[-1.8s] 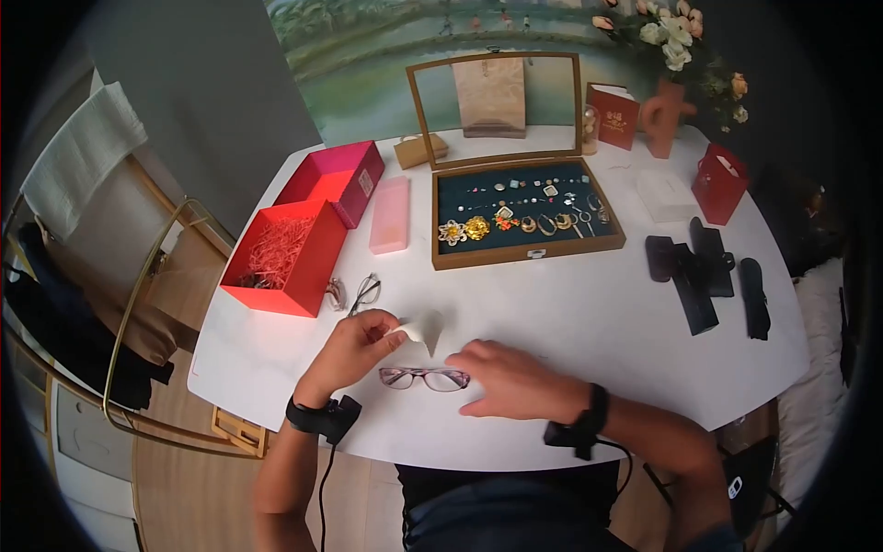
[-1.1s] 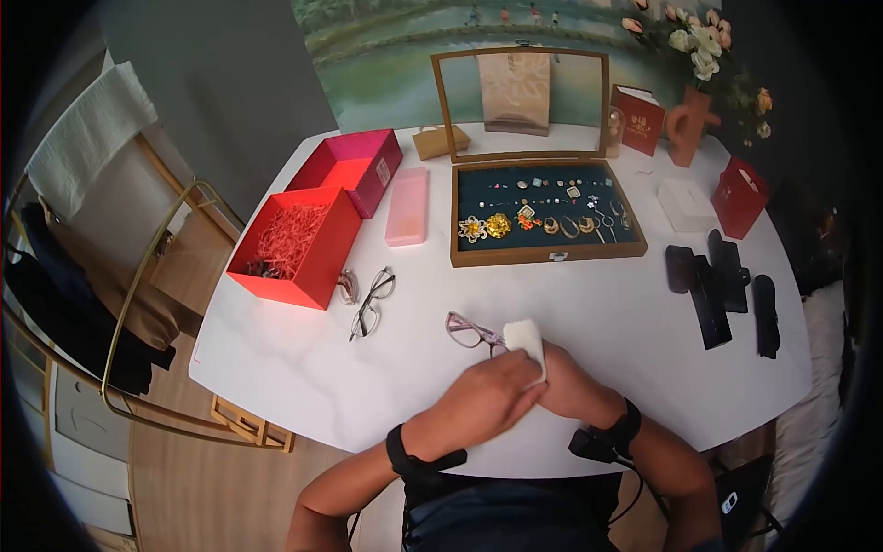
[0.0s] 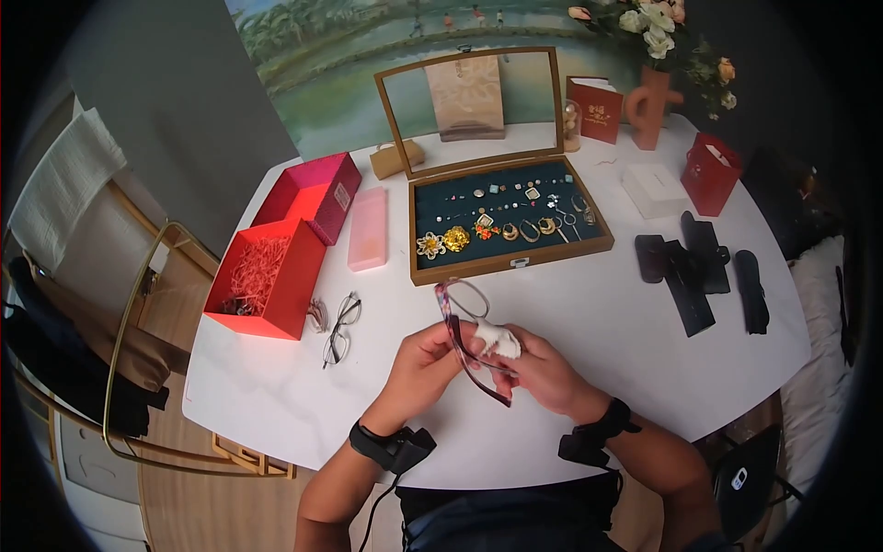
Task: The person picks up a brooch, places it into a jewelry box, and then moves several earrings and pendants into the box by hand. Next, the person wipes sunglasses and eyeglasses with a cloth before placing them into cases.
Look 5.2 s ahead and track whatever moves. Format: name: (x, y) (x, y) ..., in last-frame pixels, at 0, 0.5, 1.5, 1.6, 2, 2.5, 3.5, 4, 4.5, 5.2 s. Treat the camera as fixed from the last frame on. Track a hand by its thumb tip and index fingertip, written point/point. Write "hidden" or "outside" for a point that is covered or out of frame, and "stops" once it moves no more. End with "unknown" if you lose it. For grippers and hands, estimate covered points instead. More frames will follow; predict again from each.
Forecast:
purple-framed eyeglasses: (469, 331) (456, 334) (497, 296) (497, 305) (497, 302) (503, 305) (480, 326) (702, 216) (729, 213) (566, 309)
white cleaning cloth: (497, 341) (474, 325) (435, 326) stops
black leather glasses case with strap: (705, 253) (705, 253) (705, 253) (705, 253) (705, 253) (705, 253) (705, 253) (699, 249) (681, 216) (531, 385)
left hand: (475, 345)/(482, 339) (465, 318)/(457, 310) (442, 424)/(456, 408) (431, 473)/(454, 454) (425, 476)/(446, 461) (405, 302)/(418, 281) (465, 327)/(467, 296) (453, 327)/(449, 327) (455, 316)/(459, 298) (478, 389)/(496, 371)
right hand: (498, 346)/(480, 350) (485, 367)/(467, 373) (522, 306)/(498, 317) (523, 304)/(498, 320) (522, 302)/(500, 319) (515, 313)/(496, 319) (494, 375)/(486, 356) (704, 247)/(714, 237) (706, 256)/(723, 232) (557, 307)/(539, 324)

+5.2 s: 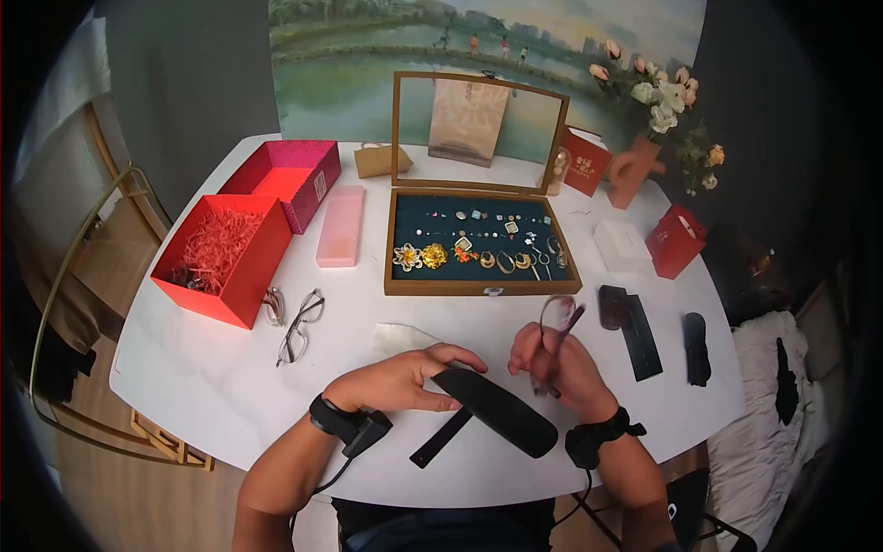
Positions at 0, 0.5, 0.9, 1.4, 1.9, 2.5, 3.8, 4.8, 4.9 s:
purple-framed eyeglasses: (552, 342) (546, 358) (533, 369) (516, 371) (498, 373) (498, 372) (501, 389) stops
black leather glasses case with strap: (497, 410) (494, 415) (491, 397) (483, 405) (477, 395) (466, 368) stops
left hand: (458, 410)/(477, 393) (449, 409)/(472, 400) (454, 392)/(470, 381) (447, 407)/(454, 398) (440, 392)/(457, 383) (437, 379)/(454, 369) (443, 388)/(450, 375) (450, 388)/(461, 350) (451, 389)/(464, 346)
right hand: (544, 339)/(523, 353) (530, 365)/(534, 354) (518, 377)/(516, 367) (530, 374)/(518, 364) (519, 394)/(501, 363) (517, 402)/(504, 385) (516, 422)/(519, 417) (522, 408)/(511, 382) (522, 404)/(513, 377)

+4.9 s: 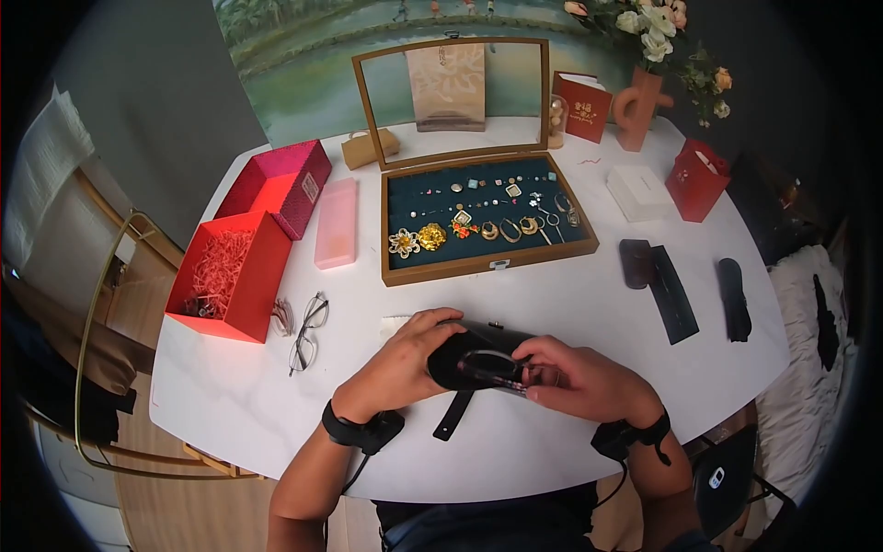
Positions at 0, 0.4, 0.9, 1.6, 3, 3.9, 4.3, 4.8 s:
purple-framed eyeglasses: (505, 371) (508, 360) (500, 354) (488, 332) hidden hidden hidden hidden
black leather glasses case with strap: (476, 356) (484, 365) (498, 356) (501, 355) (490, 381) (485, 392) (522, 363) (489, 342)
left hand: (457, 381)/(464, 334) (472, 391)/(478, 337) (463, 380)/(472, 329) (463, 375)/(470, 327) (466, 373)/(467, 331) (446, 343)/(450, 312) (453, 373)/(468, 355) (485, 378)/(481, 374)
right hand: (531, 394)/(521, 364) (514, 389)/(506, 356) (522, 385)/(511, 358) (525, 370)/(509, 341) (506, 370)/(486, 340) (499, 428)/(481, 344) (532, 414)/(507, 343) (493, 379)/(503, 321)

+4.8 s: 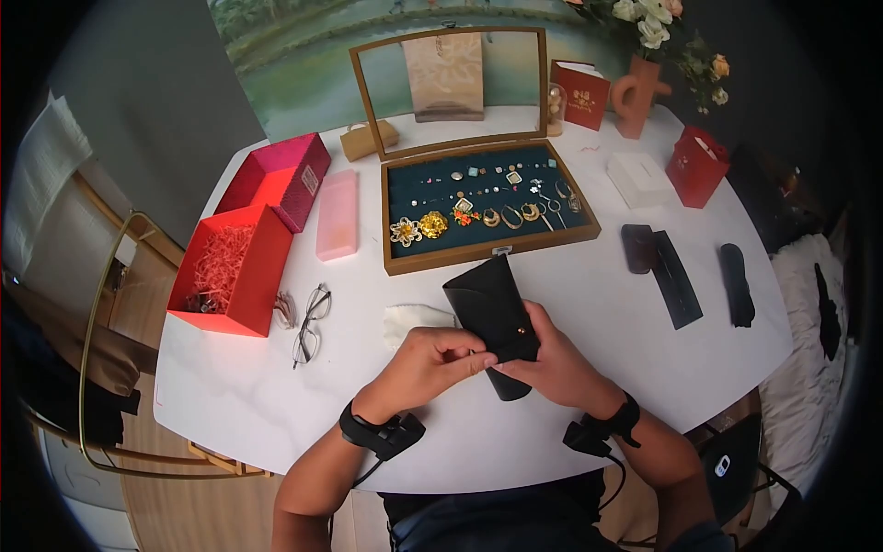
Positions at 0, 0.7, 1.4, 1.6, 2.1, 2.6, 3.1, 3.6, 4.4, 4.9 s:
white cleaning cloth: (414, 323) (414, 323) (414, 323) (414, 323) (414, 323) (414, 323) (414, 323) (414, 323) (547, 328) (493, 314)
black leather glasses case with strap: (494, 324) (491, 321) (616, 247) (717, 227) (700, 254) (705, 266) stops
thin black-framed eyeglasses: (310, 324) (310, 324) (310, 324) (310, 324) (310, 324) (322, 320) (336, 317) (475, 369) (489, 311) (488, 344)
black rectangular hard glasses case: (676, 279) (676, 279) (676, 279) (676, 279) (676, 279) (669, 278) (628, 297) (594, 328) stops
left hand: (490, 364)/(486, 360) (491, 347)/(482, 353) (463, 325)/(457, 333) (459, 324)/(459, 331) (368, 308)/(366, 301) (319, 350)/(310, 335) (333, 347)/(327, 342) (454, 377)/(452, 366) (530, 370)/(536, 355) (463, 308)/(461, 307)
right hand: (499, 365)/(507, 306) (517, 335)/(504, 291) (644, 243)/(617, 231) (723, 225)/(715, 225) (706, 268)/(715, 234) (670, 303)/(679, 255) (643, 337)/(646, 278) (498, 394)/(497, 379) (534, 310)/(509, 327) (514, 378)/(513, 353)

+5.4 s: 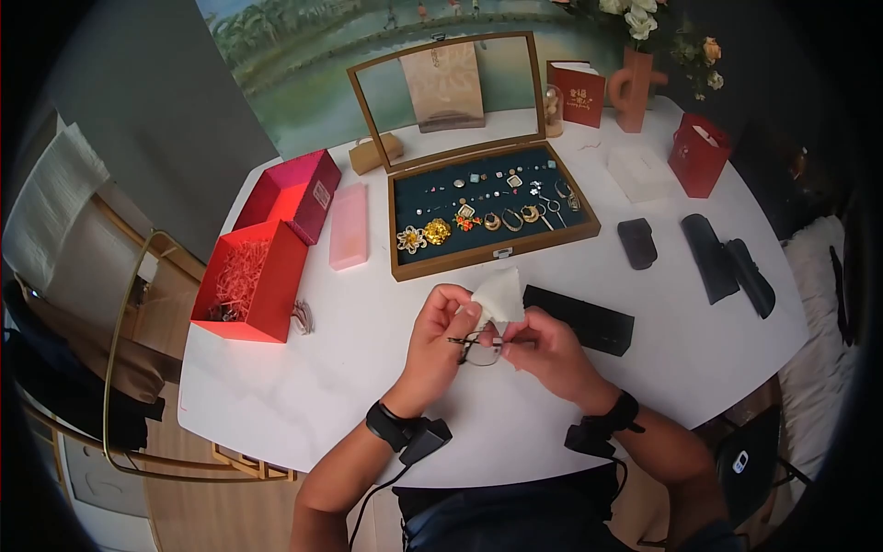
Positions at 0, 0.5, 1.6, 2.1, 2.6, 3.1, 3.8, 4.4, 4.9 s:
white cleaning cloth: (497, 298) (516, 323) (539, 350) (435, 331) stops
thin black-framed eyeglasses: (493, 345) (509, 359) (551, 324) (549, 325) (565, 316) (558, 297) (630, 297) (632, 298) (637, 304)
black rectangular hard glasses case: (581, 320) (581, 320) (581, 320) (581, 320) (581, 320) (581, 320) (582, 325) (583, 334) (582, 338)
left hand: (474, 305)/(473, 302) (499, 325)/(495, 316) (524, 382)/(527, 372) (511, 387)/(517, 372) (532, 345)/(548, 337) (518, 325)/(525, 340) (509, 318)/(551, 296) (521, 356)/(551, 333) (536, 366)/(551, 331)
right hand: (503, 347)/(506, 340) (503, 361)/(496, 368) (553, 290)/(537, 310) (553, 290)/(538, 304) (594, 263)/(583, 260) (587, 272)/(574, 265) (631, 344)/(623, 296) (630, 342)/(634, 298) (629, 332)/(631, 296)

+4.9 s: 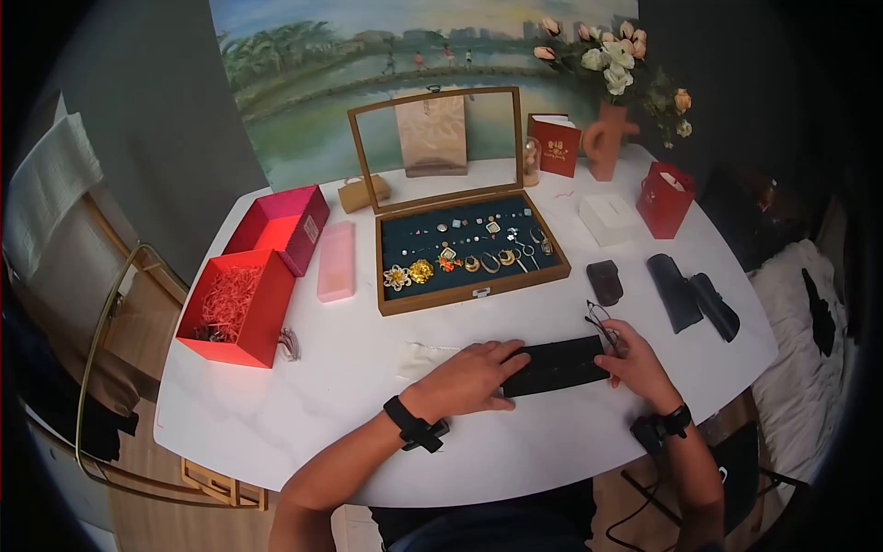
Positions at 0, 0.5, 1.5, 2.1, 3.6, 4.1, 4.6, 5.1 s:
thin black-framed eyeglasses: (604, 335) (595, 352) (528, 364) hidden hidden hidden hidden hidden
black rectangular hard glasses case: (555, 366) (545, 351) (534, 344) (538, 372) (640, 299) stops
small folding metal glasses: (290, 344) (290, 344) (290, 344) (290, 344) (315, 363) (479, 349) (480, 352) (466, 407)
small dark brown case: (604, 283) (604, 283) (604, 283) (604, 283) (592, 316) stops
left hand: (513, 392)/(526, 360) (514, 340)/(514, 339) (510, 329)/(517, 328) (510, 366)/(516, 347) (324, 368)/(327, 357) (474, 364)/(479, 346) (476, 365)/(480, 340) (448, 340)/(451, 318)
right hand: (597, 360)/(599, 329) (601, 373)/(595, 340) (563, 371)/(555, 367) (565, 375)/(560, 338) (595, 331)/(595, 290) (499, 363)/(489, 349) (497, 362)/(493, 340) (485, 382)/(481, 374)

